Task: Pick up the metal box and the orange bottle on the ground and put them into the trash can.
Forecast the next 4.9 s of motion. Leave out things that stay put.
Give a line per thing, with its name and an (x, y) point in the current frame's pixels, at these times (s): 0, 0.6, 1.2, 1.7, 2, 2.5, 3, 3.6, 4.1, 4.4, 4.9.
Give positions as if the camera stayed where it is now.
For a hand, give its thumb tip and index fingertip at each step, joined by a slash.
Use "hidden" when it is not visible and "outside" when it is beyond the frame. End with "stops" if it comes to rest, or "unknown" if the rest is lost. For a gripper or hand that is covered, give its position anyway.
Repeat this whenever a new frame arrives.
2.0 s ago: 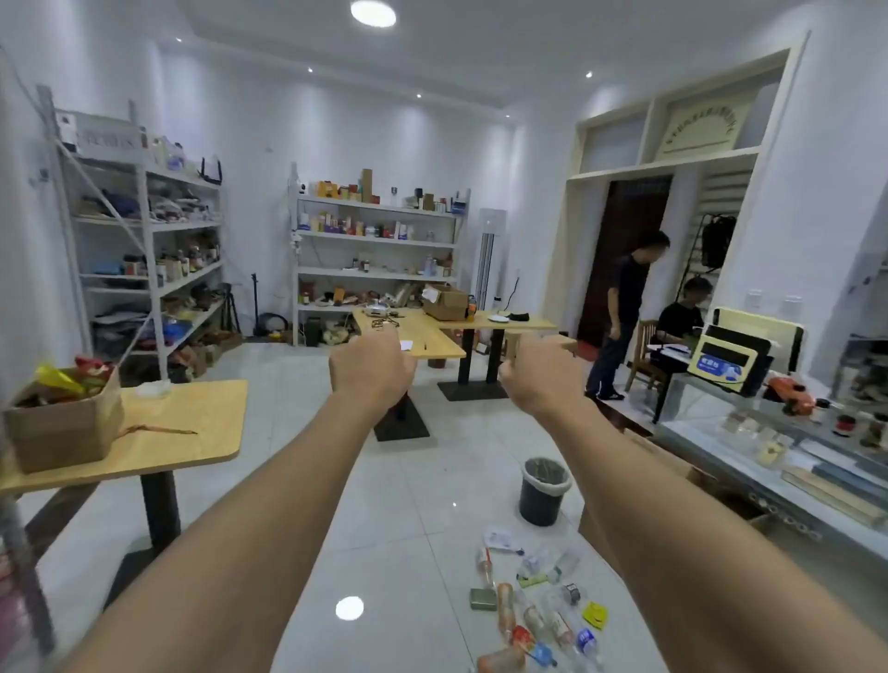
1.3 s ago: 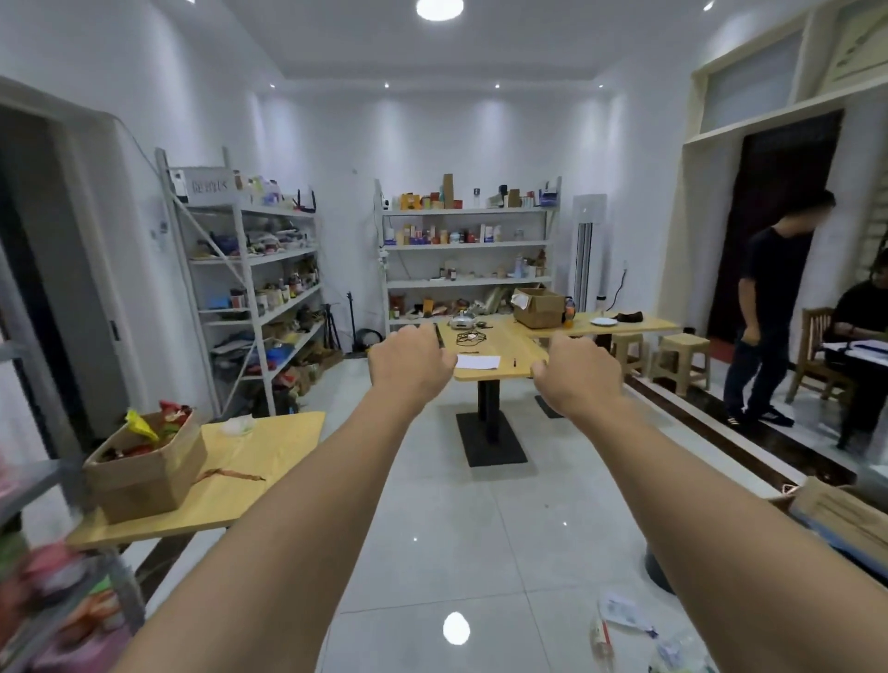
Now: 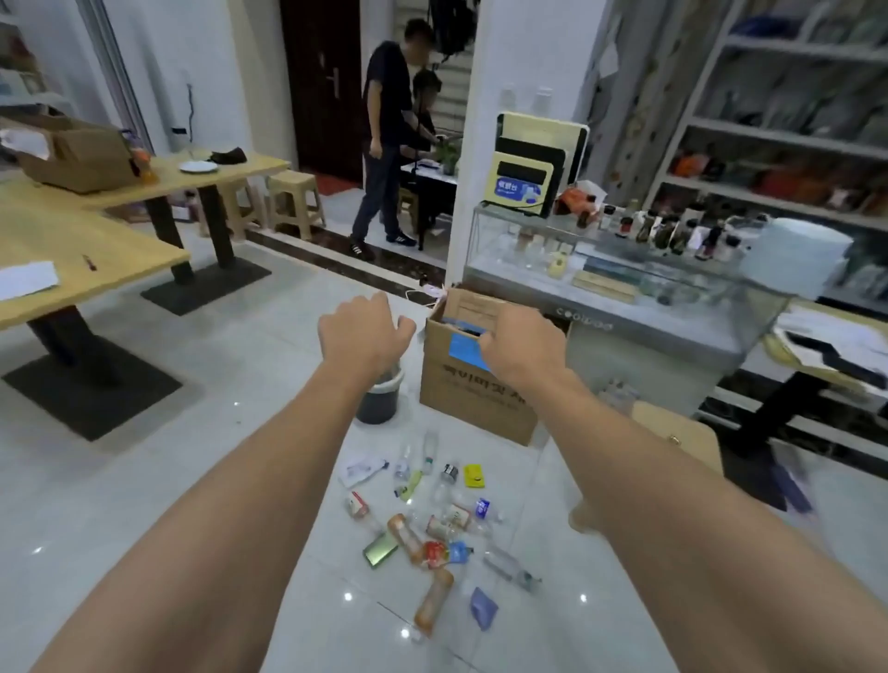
green-gold metal box: (380, 550) (380, 550) (380, 550) (380, 550) (387, 543) (385, 540) (368, 407) (262, 271) (285, 205) (331, 224) (371, 232)
orange-label plastic bottle: (434, 599) (434, 599) (434, 599) (434, 599) (435, 595) (426, 566) (401, 421) (325, 276) (349, 208) (386, 236) (411, 247)
left hand: (402, 311)/(379, 314) (479, 322)/(465, 320) (391, 457)/(386, 454) (386, 547)/(384, 528) (377, 565)/(386, 538) (377, 560)/(386, 527) (350, 422)/(351, 400) (242, 291)/(233, 261) (270, 227)/(257, 193) (316, 241)/(310, 209) (354, 241)/(352, 216)
right hand: (492, 325)/(501, 325) (531, 342)/(538, 344) (442, 486)/(451, 488) (427, 574)/(444, 557) (421, 597)/(444, 569) (410, 578)/(432, 544) (385, 438)/(407, 403) (302, 295)/(328, 256) (325, 221)/(353, 190) (362, 244)/(391, 220) (389, 245)/(417, 231)

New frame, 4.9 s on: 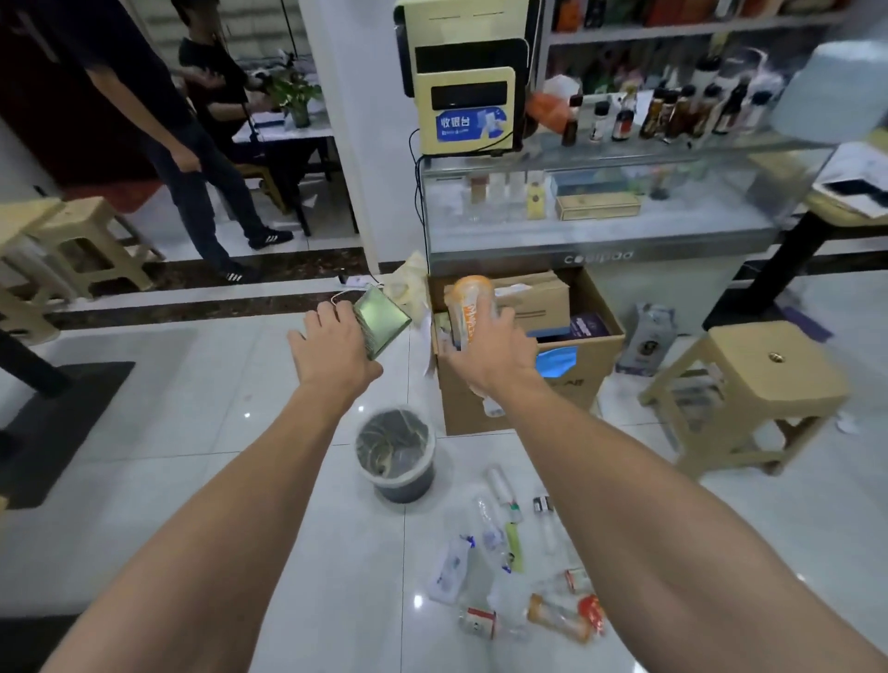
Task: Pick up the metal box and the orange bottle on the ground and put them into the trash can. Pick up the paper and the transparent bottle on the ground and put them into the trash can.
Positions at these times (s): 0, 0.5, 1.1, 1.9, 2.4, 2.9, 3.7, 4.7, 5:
green-gold metal box: (379, 321) (341, 307) (363, 384) (383, 439) (392, 464) stops
orange-label plastic bottle: (469, 316) (398, 308) (397, 378) (411, 444) (406, 441) (403, 456) stops
left hand: (376, 365)/(343, 317) (320, 333)/(303, 296) (347, 391)/(336, 364) (385, 464)/(383, 448) (366, 445)/(374, 429) (377, 448)/(378, 439) (498, 444)/(497, 432) (465, 541)/(462, 518) (457, 569)/(455, 535)
right hand: (452, 343)/(486, 292) (371, 335)/(407, 291) (379, 395)/(403, 361) (398, 452)/(415, 431) (393, 445)/(409, 437) (404, 448)/(413, 437) (537, 472)/(555, 466) (502, 550)/(521, 541) (490, 567)/(510, 557)

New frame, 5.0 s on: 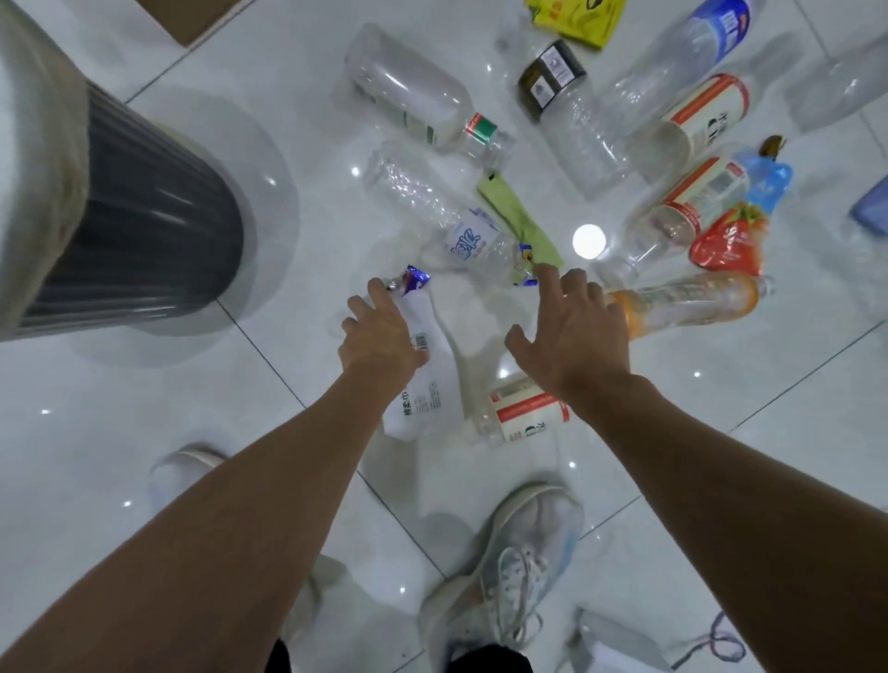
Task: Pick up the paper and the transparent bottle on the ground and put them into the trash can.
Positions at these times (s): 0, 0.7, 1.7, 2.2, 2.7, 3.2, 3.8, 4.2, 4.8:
white printed paper: (420, 364) (433, 265) outside outside outside outside stops
clear bottle with red and white label: (530, 408) (525, 407) (563, 55) hidden outside outside outside stops
left hand: (429, 356)/(379, 293) (418, 274)/(410, 224) outside unknown
right hand: (512, 320)/(545, 263) (517, 433)/(518, 330) outside unknown

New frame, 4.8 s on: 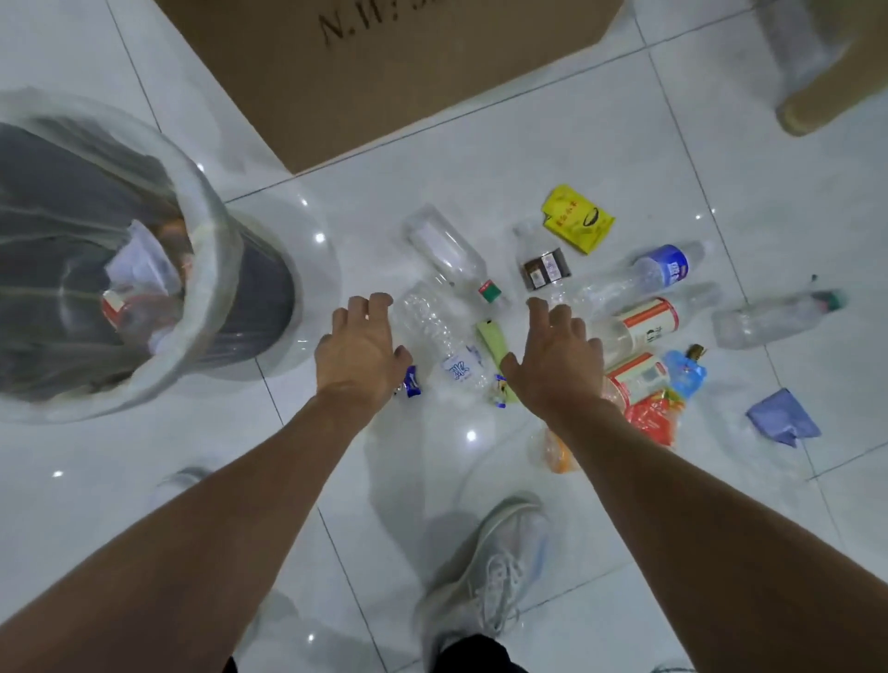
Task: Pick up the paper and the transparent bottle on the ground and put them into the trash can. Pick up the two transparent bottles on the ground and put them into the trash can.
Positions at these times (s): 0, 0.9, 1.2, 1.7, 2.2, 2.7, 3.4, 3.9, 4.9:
small blue candy wrapper: (409, 382) (398, 364) (393, 358) (344, 259) outside outside hidden hidden hidden
clear bottle with pale blue label: (448, 344) (430, 329) (427, 306) (417, 148) outside outside outside outside hidden
left hand: (397, 346)/(384, 298) (390, 370)/(388, 372) (385, 359)/(391, 354) (315, 249)/(331, 245) outside outside outside outside outside
right hand: (509, 352)/(535, 303) (443, 369)/(459, 309) (438, 354)/(458, 295) (444, 256)/(486, 129) (17, 54)/outside outside outside outside unknown

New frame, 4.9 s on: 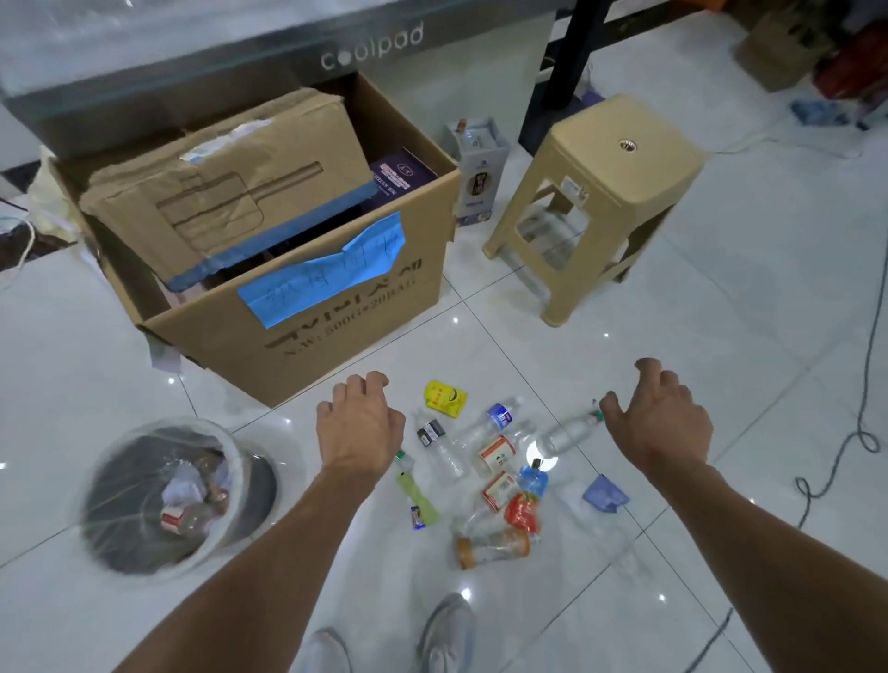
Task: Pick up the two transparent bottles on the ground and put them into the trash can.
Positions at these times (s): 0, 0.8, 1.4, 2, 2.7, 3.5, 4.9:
orange-label plastic bottle: (493, 547) (493, 547) (493, 547) (493, 547) (493, 547) (493, 548) (612, 380)
left hand: (385, 405)/(380, 378) (469, 485)/(452, 465) (464, 515)/(451, 500) (497, 516)/(473, 490) (472, 521)/(458, 495) (471, 525)/(459, 497) outside/(144, 661)
right hand: (614, 396)/(645, 373) (627, 415)/(642, 383) (531, 457)/(537, 427) (541, 466)/(542, 438) (514, 510)/(513, 481) (519, 558)/(504, 526) (723, 484)/(710, 348)

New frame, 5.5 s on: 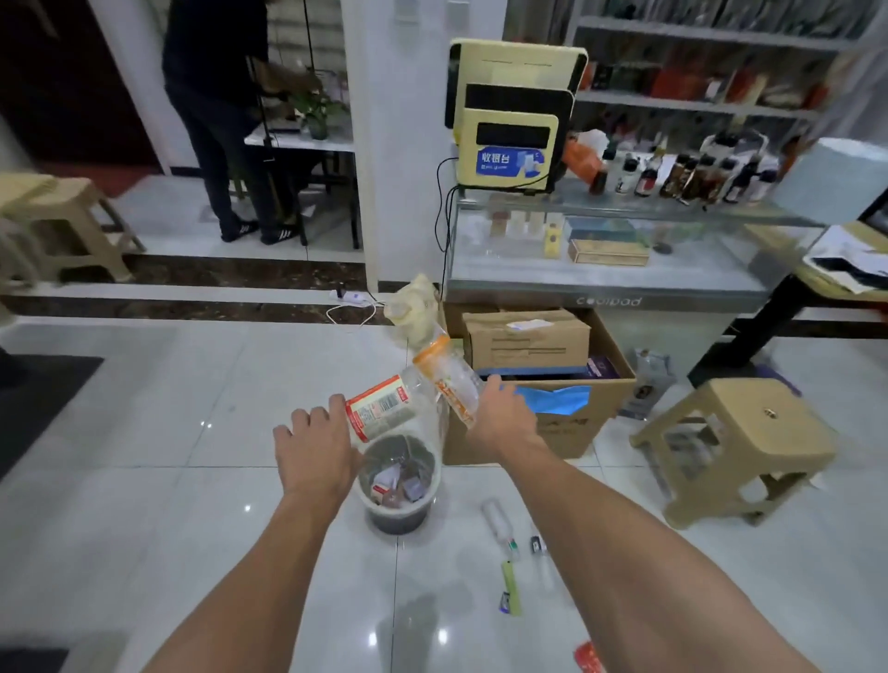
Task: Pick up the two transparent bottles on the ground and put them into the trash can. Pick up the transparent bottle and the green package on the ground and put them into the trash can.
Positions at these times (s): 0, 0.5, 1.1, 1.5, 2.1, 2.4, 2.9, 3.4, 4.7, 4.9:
clear bottle with red and white label: (383, 407) (381, 399) (390, 426) (399, 454) (394, 482) (394, 482) (394, 482) (394, 482) (394, 482) hidden
orange-label plastic bottle: (451, 379) (445, 387) (445, 420) (428, 448) (411, 456) (397, 459) (386, 482) (386, 482) (386, 482) hidden
left hand: (358, 442)/(337, 403) (366, 418)/(347, 386) (368, 430)/(364, 409) (381, 461)/(374, 443) (384, 477)/(381, 466) (368, 456)/(365, 451) (368, 465)/(368, 458) (422, 467)/(420, 461) (497, 521)/(502, 502) (491, 525)/(508, 504)
right hand: (472, 429)/(491, 391) (459, 425)/(473, 395) (443, 442)/(457, 424) (421, 465)/(435, 448) (415, 472)/(425, 452) (400, 472)/(411, 452) (394, 479)/(406, 461) (453, 486)/(464, 469) (541, 548)/(554, 529) (538, 557)/(548, 537)

